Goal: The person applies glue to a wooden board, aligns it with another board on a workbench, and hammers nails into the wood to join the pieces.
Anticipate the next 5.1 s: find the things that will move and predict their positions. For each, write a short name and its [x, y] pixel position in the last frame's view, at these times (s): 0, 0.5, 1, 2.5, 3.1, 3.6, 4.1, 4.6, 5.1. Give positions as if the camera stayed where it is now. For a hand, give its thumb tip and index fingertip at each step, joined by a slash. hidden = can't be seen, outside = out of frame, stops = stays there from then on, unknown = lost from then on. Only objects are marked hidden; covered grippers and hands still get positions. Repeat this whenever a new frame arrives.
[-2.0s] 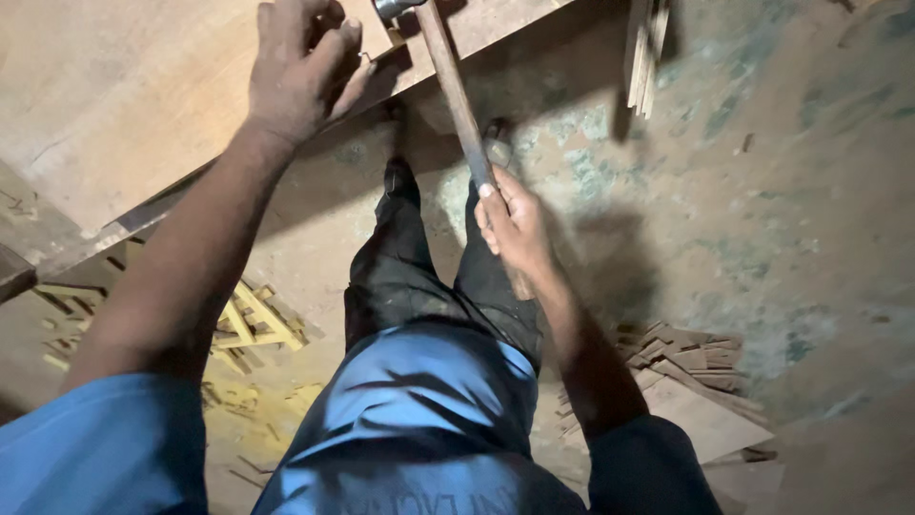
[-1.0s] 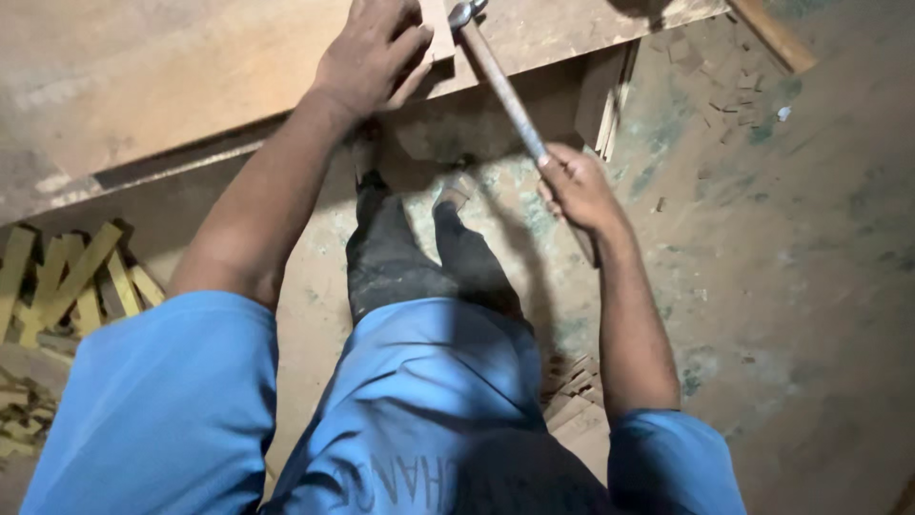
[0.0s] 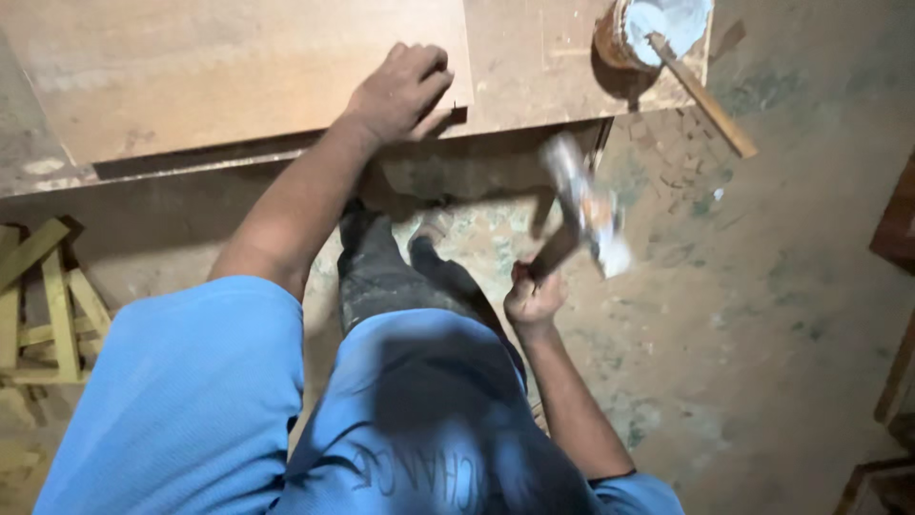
wooden-handled hammer: [560, 243] [493, 182] [541, 227] [478, 215] [520, 236] [491, 250] [527, 228] [542, 182] [552, 150]
left hand: [446, 115]/[445, 79] [444, 119]/[446, 83] [436, 125]/[446, 76] [432, 141]/[428, 81] [441, 104]/[444, 84] [110, 214]/[88, 172] [420, 141]/[421, 80] [419, 137]/[435, 78] [419, 142]/[442, 88]
right hand: [522, 260]/[527, 246] [508, 251]/[515, 245] [508, 250]/[516, 244] [483, 265]/[469, 278] [525, 270]/[529, 262] [495, 293]/[506, 301] [533, 250]/[556, 249] [563, 195]/[589, 177] [573, 161]/[607, 145]

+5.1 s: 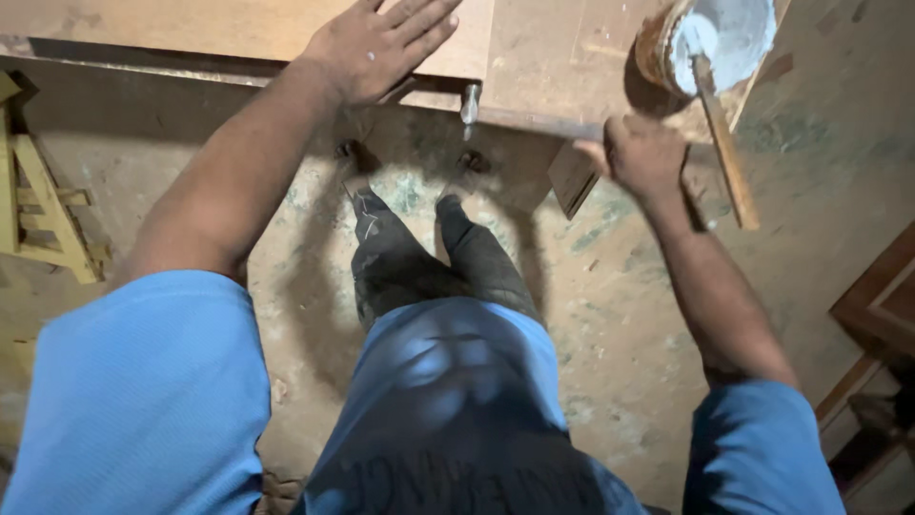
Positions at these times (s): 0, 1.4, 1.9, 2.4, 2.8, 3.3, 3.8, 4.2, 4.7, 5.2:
wooden-handled hammer: [558, 126] [525, 137] [550, 128] [541, 155] [545, 159] [511, 196] [506, 189] [475, 167] [463, 141] [488, 151]
left hand: [411, 71]/[451, 13] [419, 48]/outside [351, 80]/[368, 43] outside outside outside [438, 7]/[436, 1] [439, 16]/[439, 9] stops
right hand: [576, 144]/[617, 138] [538, 182]/[537, 200] [568, 137]/[535, 167] [558, 155]/[516, 173] [533, 171]/[522, 188] [480, 245]/[468, 265] [455, 262]/[455, 262] [450, 240]/[456, 246] [450, 219]/[459, 219] [457, 222]/[466, 226]

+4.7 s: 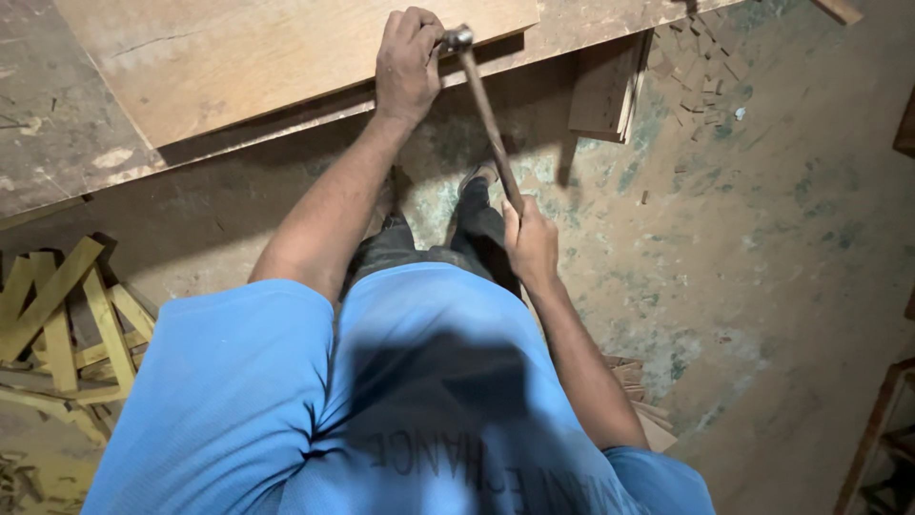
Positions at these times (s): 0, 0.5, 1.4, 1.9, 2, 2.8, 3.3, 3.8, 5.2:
wooden-handled hammer: [493, 136] [515, 136] [519, 119] [567, 155] [589, 245] [501, 110] [499, 123] [497, 116] [467, 128]
small metal nail: [439, 47] [442, 46] [455, 36] [455, 36] [455, 36] hidden hidden hidden hidden
left hand: [439, 44]/[439, 37] [444, 43]/[443, 35] [438, 52]/[435, 29] [435, 46]/[435, 24] [437, 49]/[438, 26] [439, 47]/outside [103, 106]/[104, 110] [37, 112]/[39, 117] [355, 40]/[355, 35]
right hand: [510, 204]/[514, 202] [515, 205]/[519, 208] [520, 203]/[520, 206] [527, 202]/[528, 198] [527, 209]/[526, 200] [504, 183]/[515, 186] [487, 195]/[485, 198] [485, 196]/[489, 201] [473, 211]/[481, 216]

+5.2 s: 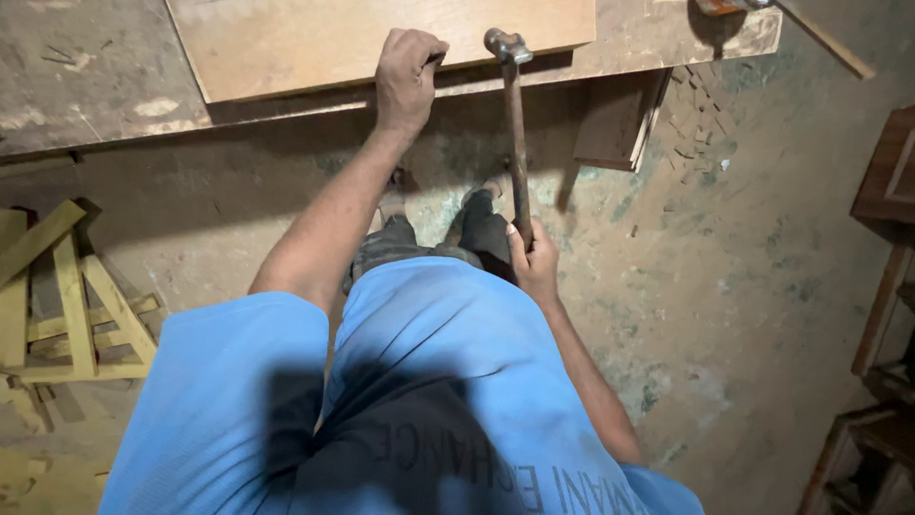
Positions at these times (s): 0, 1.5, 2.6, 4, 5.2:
wooden-handled hammer: [518, 150] [506, 139] [524, 147] [523, 118] [494, 109]
small metal nail: [433, 59] [437, 59] [447, 44] [447, 44] hidden
left hand: [437, 52]/[441, 47] [440, 61]/[438, 38] [280, 79]/[231, 45] [255, 77]/[215, 52] [253, 74]/[211, 49]
right hand: [511, 226]/[515, 232] [519, 224]/[523, 215] [524, 222]/[524, 231] [521, 211]/[521, 221] [496, 187]/[508, 197]

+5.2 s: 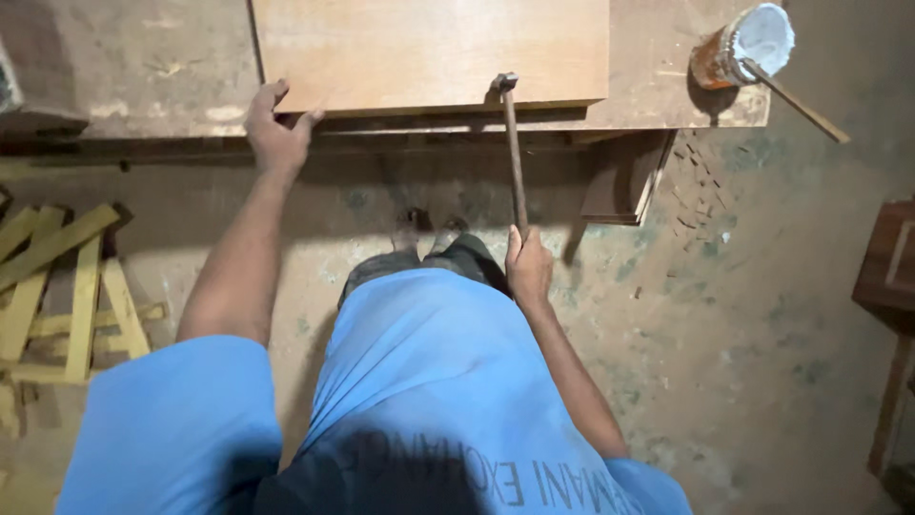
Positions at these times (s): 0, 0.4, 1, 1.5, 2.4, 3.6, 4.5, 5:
wooden-handled hammer: [516, 164] [513, 173] [522, 185] [513, 183] [407, 175] [406, 168] [402, 158] [405, 188]
left hand: [315, 116]/[285, 92] [264, 101]/[245, 80] [193, 74]/[202, 75] [257, 87]/[262, 80] [311, 107]/[313, 103] [301, 118]/[293, 100] [301, 121]/[298, 106] [293, 124]/[297, 120]
right hand: [513, 231]/[522, 242] [506, 236]/[513, 246] [490, 240]/[495, 251] [490, 248]/[493, 261] [434, 244]/[442, 244] [440, 235]/[456, 240] [429, 229]/[430, 223] [460, 220]/[470, 203]

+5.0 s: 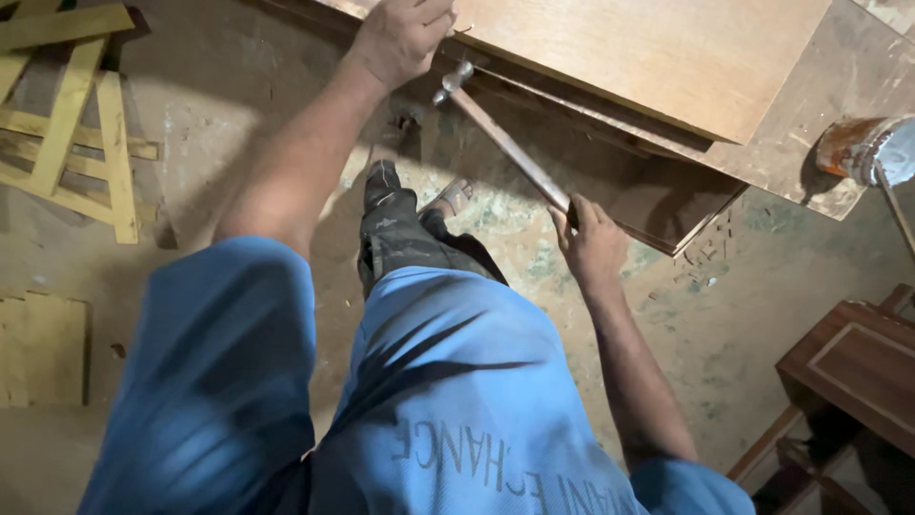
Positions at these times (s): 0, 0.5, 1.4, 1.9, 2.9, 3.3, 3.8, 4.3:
wooden-handled hammer: [512, 150] [524, 120] [573, 104] [618, 265] [546, 165] [535, 159] [586, 173] [589, 187]
left hand: [435, 26]/[444, 24] [434, 30]/[445, 21] [427, 31]/[433, 27] [437, 42]/[436, 31] outside outside outside outside
right hand: [554, 211]/[572, 198] [549, 213]/[544, 215] [558, 210]/[561, 213] [550, 246]/[544, 245] [522, 224]/[522, 241] [512, 231]/[506, 245] [538, 243]/[526, 246] [541, 256]/[527, 261]

